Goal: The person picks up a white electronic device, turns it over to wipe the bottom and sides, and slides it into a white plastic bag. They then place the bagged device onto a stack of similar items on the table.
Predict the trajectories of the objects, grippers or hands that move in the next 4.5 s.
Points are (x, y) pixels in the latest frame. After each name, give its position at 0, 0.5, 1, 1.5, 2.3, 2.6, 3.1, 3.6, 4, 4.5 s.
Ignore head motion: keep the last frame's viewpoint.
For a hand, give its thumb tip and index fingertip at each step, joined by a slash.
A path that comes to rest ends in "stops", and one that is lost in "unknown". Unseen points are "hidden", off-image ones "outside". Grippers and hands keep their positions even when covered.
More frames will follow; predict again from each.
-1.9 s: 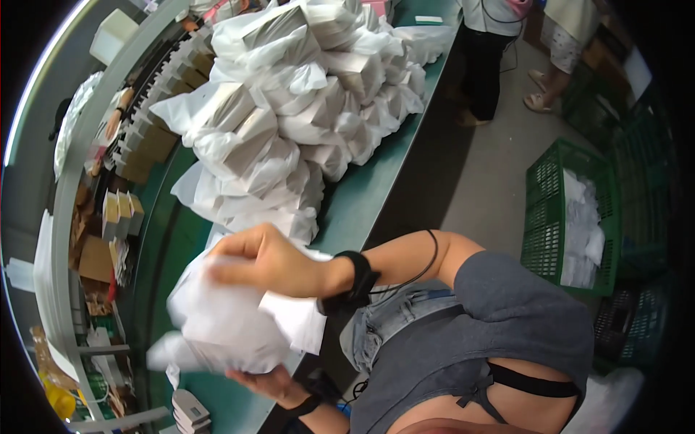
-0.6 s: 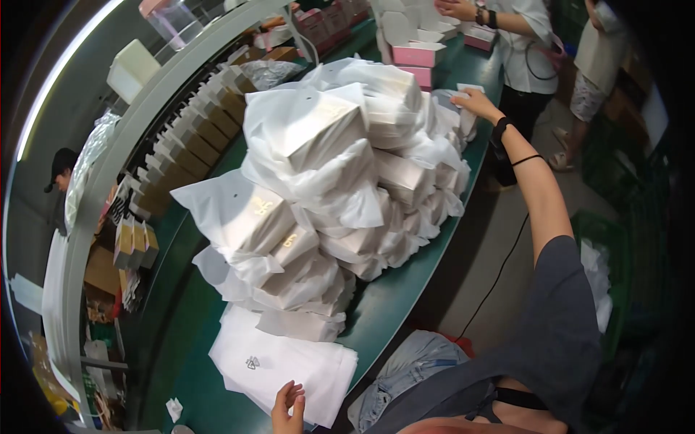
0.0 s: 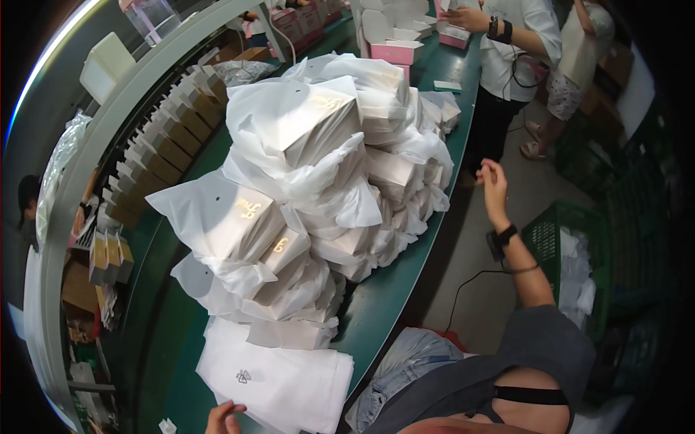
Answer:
left hand: (230, 413)/(228, 403) outside outside outside outside outside outside outside outside outside
right hand: (485, 167)/(482, 162) (367, 340)/(371, 340) (341, 339)/(351, 341) (342, 339)/(350, 341) (343, 340)/(351, 342) (344, 339)/(351, 340) (343, 339)/(351, 341) (342, 341)/(352, 341) (345, 338)/(355, 340) (348, 336)/(357, 338)

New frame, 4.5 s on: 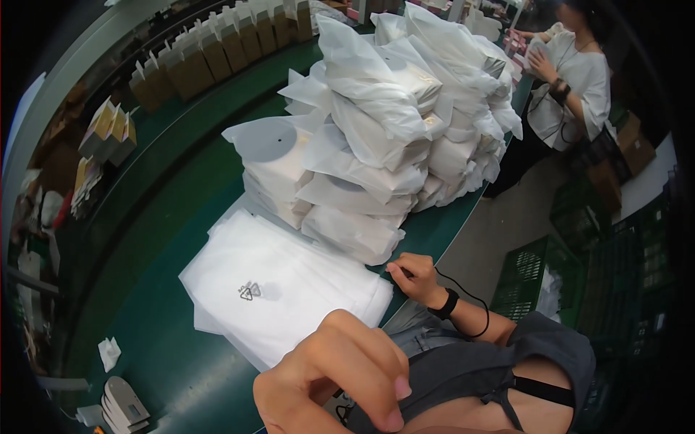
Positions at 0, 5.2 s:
left hand: outside outside/(265, 430)

